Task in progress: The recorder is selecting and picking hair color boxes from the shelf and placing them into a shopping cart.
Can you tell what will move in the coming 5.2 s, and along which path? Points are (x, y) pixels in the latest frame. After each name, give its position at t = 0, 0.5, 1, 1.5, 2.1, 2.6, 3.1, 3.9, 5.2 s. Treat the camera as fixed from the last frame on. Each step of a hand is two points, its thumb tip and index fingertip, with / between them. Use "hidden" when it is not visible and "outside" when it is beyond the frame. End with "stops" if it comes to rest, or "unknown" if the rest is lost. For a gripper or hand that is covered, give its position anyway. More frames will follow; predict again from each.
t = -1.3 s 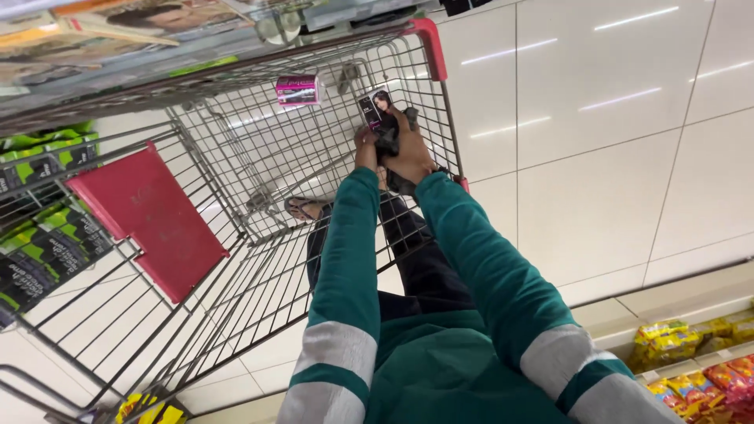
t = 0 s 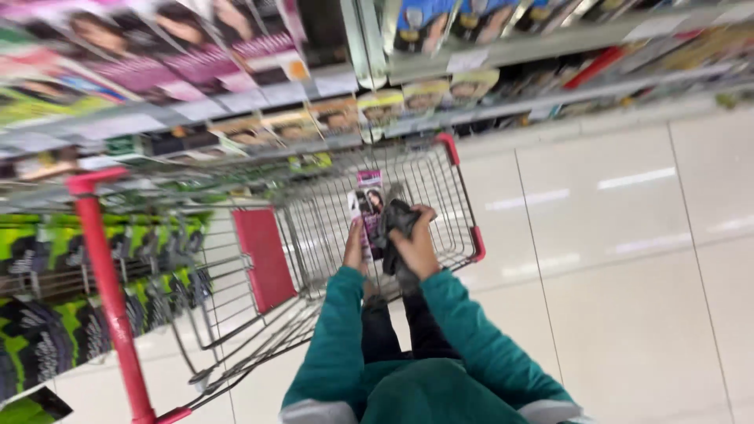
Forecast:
pink and black hair color box: (370, 217) (303, 234) outside hidden hidden outside outside outside outside
dark gray cloth: (397, 233) (308, 153) (380, 166) (411, 186) (395, 138) (379, 66) (388, 54) (389, 67) (382, 176)
left hand: (359, 219)/(365, 215) (306, 170)/(326, 156) (320, 160)/(310, 121) (330, 94)/(284, 55) (359, 91)/(305, 13) (345, 135)/(277, 65) (336, 126)/(268, 60) (337, 125)/(270, 62) (338, 180)/(295, 132)
right hand: (393, 230)/(414, 207) (310, 186)/(286, 147) (376, 127)/(381, 76) (399, 143)/(404, 162) (377, 77)/(411, 19) outside outside outside (369, 136)/(404, 108)

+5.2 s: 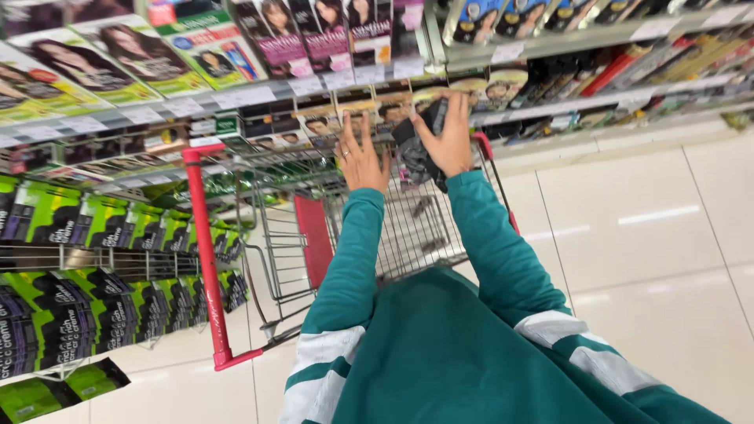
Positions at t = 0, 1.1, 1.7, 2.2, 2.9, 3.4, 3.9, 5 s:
pink and black hair color box: hidden (408, 203) (359, 209) (403, 168) (391, 169) (364, 160) (436, 114) (429, 10)
dark gray cloth: (422, 144) (419, 218) (384, 227) (404, 123) (441, 164) (426, 200) (439, 163) (434, 91)
left hand: (385, 154)/(362, 112) (398, 219)/(398, 200) (333, 207)/(358, 195) (371, 131)/(376, 119) (336, 94)/(372, 79) (312, 116)/(339, 111) (435, 105)/(420, 71) (400, 129)/(357, 92)
right hand: (414, 114)/(441, 95) (413, 221)/(424, 196) (382, 245)/(372, 218) (387, 122)/(396, 89) (427, 131)/(411, 105) (412, 221)/(403, 164) (426, 123)/(449, 77) (438, 37)/(446, 21)

